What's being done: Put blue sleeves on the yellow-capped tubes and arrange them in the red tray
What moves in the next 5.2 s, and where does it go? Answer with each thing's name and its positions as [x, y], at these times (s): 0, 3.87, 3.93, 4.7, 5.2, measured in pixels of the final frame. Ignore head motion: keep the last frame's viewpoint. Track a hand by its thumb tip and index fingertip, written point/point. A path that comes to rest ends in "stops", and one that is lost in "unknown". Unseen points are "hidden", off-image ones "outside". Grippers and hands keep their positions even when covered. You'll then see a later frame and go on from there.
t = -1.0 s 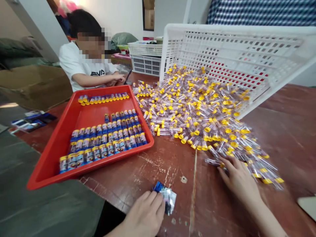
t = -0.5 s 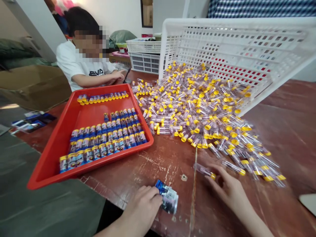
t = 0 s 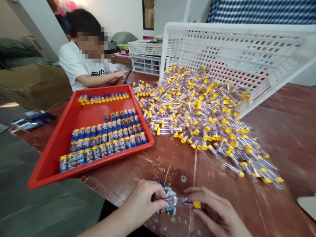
clear tube with yellow cap: hidden hidden [185, 194] [178, 218] [175, 222]
blue printed sleeve: hidden [164, 196] [165, 197] [173, 219] [170, 222]
left hand: [166, 205]/[166, 205] [164, 204]/[161, 202] [164, 203]/[162, 202] [180, 224]/[180, 211] [182, 225]/[181, 213]

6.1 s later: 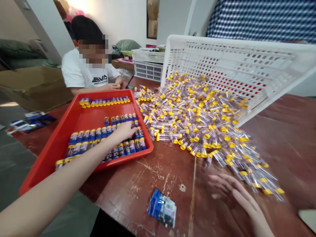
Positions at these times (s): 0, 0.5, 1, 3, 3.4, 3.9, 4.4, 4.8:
clear tube with yellow cap: hidden hidden [214, 187] [186, 236] outside [179, 236] [135, 142] [128, 130]
blue printed sleeve: hidden [164, 205] [164, 205] [178, 233] outside [152, 183] [135, 144] [128, 132]
left hand: [136, 128]/[133, 131] [157, 222]/[160, 219] [154, 215]/[159, 218] [181, 233]/[184, 223] outside/[188, 228] [184, 232]/[181, 227] [139, 143]/[138, 138] [132, 130]/[130, 130]
right hand: [230, 184]/[220, 175] [213, 159]/[214, 158] [219, 189]/[218, 178] outside/[176, 210] [185, 236]/[170, 215] [179, 218]/[175, 213] [221, 198]/[203, 178] [212, 164]/[213, 162]

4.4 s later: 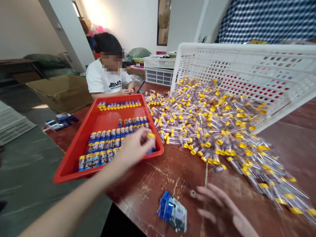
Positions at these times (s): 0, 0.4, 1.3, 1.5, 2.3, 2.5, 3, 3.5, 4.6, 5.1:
clear tube with yellow cap: [149, 142] [141, 132] [144, 136] stops
clear tube with yellow cap: hidden hidden [215, 194] [210, 201] [198, 218] [201, 223] [201, 225] [126, 130] [140, 138] [140, 138]
clear tube with yellow cap: hidden hidden hidden hidden hidden hidden hidden hidden [214, 199] [198, 217]
blue printed sleeve: [149, 145] [141, 134] [144, 137] stops
blue printed sleeve: hidden hidden [179, 203] [181, 204] [191, 217] [195, 222] [195, 225] [126, 133] [139, 139] [139, 139]
left hand: [152, 144]/[150, 139] [144, 132]/[141, 132] [169, 213]/[171, 219] [173, 214]/[170, 218] outside/[197, 224] outside/[202, 232] outside [133, 131]/[129, 130] [166, 212]/[167, 214] [171, 215]/[170, 217]
right hand: [236, 207]/[216, 184] [226, 172]/[227, 169] [224, 204]/[222, 193] [220, 219]/[217, 206] [201, 234]/[193, 217] outside/[187, 219] outside/[185, 223] [225, 167]/[224, 161] [220, 200]/[217, 190] [211, 229]/[205, 215]

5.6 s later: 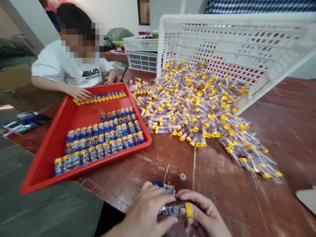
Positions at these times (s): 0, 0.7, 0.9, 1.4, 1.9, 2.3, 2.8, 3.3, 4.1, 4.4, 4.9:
clear tube with yellow cap: [178, 210] [177, 218] [176, 219] [138, 154] [114, 124] [113, 132] stops
clear tube with yellow cap: hidden hidden hidden hidden hidden [228, 155] [202, 185] [188, 190] [177, 212] [179, 221] [179, 219]
blue printed sleeve: [169, 211] [171, 219] [171, 219] [137, 158] [114, 127] [113, 134] stops
blue printed sleeve: hidden hidden hidden hidden hidden [164, 193] [164, 195] [164, 194] [171, 212] [175, 221] [175, 219]
left hand: [175, 218]/[180, 205] [184, 227]/[184, 210] [185, 228]/[183, 211] [137, 151]/[139, 145] [120, 126]/[117, 128] [161, 206]/[164, 200] [154, 198]/[158, 202] [158, 195]/[155, 198] [176, 218]/[183, 206] [188, 228]/[190, 214] [188, 227]/[189, 213]
right hand: [188, 211]/[182, 199] [187, 224]/[170, 197] [184, 218]/[167, 201] [200, 202]/[182, 182] [235, 159]/[234, 158] [226, 156]/[227, 155] [209, 188]/[206, 177] [195, 197]/[193, 186] [185, 211]/[178, 198] [192, 234]/[169, 209] [184, 228]/[169, 214]

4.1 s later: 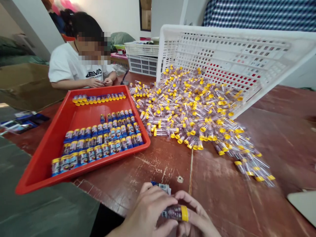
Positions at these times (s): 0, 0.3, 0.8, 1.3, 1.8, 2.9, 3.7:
clear tube with yellow cap: [174, 213] [176, 221] [176, 219] [99, 126] [105, 131] [107, 136] [107, 136]
clear tube with yellow cap: hidden hidden hidden [239, 165] [231, 171] [190, 191] [179, 198]
blue printed sleeve: [168, 213] [172, 222] [172, 220] [100, 129] [105, 133] [107, 137] [107, 137]
left hand: [173, 219]/[180, 207] [184, 229]/[186, 215] [184, 228]/[186, 214] [99, 121]/[97, 121] [111, 131]/[112, 133] [154, 200]/[156, 208] [165, 194]/[167, 203]
right hand: [182, 212]/[175, 199] [188, 234]/[166, 211] [181, 228]/[166, 215] [232, 162]/[235, 166] [227, 171]/[228, 168] [198, 192]/[194, 183] [188, 201]/[184, 188]

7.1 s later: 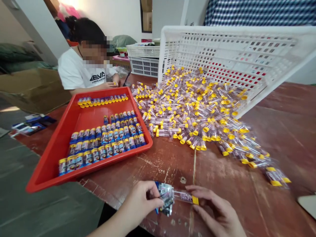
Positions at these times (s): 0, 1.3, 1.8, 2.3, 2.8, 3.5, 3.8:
clear tube with yellow cap: [185, 197] [175, 220] [128, 171] [98, 139] stops
clear tube with yellow cap: hidden hidden hidden hidden [206, 185] [182, 183] [187, 186]
blue printed sleeve: [165, 196] [171, 221] [127, 172] [98, 141] stops
left hand: [161, 203]/[158, 204] [183, 231]/[188, 216] unknown
right hand: [196, 204]/[192, 196] [184, 225]/[172, 206] unknown

